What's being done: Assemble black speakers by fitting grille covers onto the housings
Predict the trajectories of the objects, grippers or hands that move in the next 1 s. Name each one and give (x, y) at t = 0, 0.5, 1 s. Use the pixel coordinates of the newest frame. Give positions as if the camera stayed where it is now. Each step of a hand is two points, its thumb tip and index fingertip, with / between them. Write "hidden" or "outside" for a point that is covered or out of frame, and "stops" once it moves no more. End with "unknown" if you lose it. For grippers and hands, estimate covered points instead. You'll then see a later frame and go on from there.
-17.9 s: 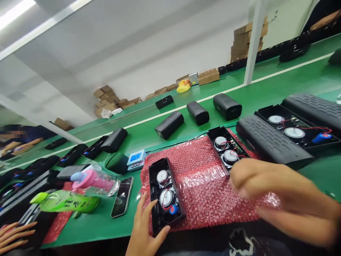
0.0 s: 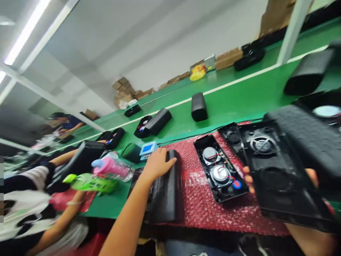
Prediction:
black grille cover: (165, 188) (177, 179) (179, 183)
left hand: (175, 156)/(169, 150) (180, 142)/(176, 144) (180, 139)/(178, 139)

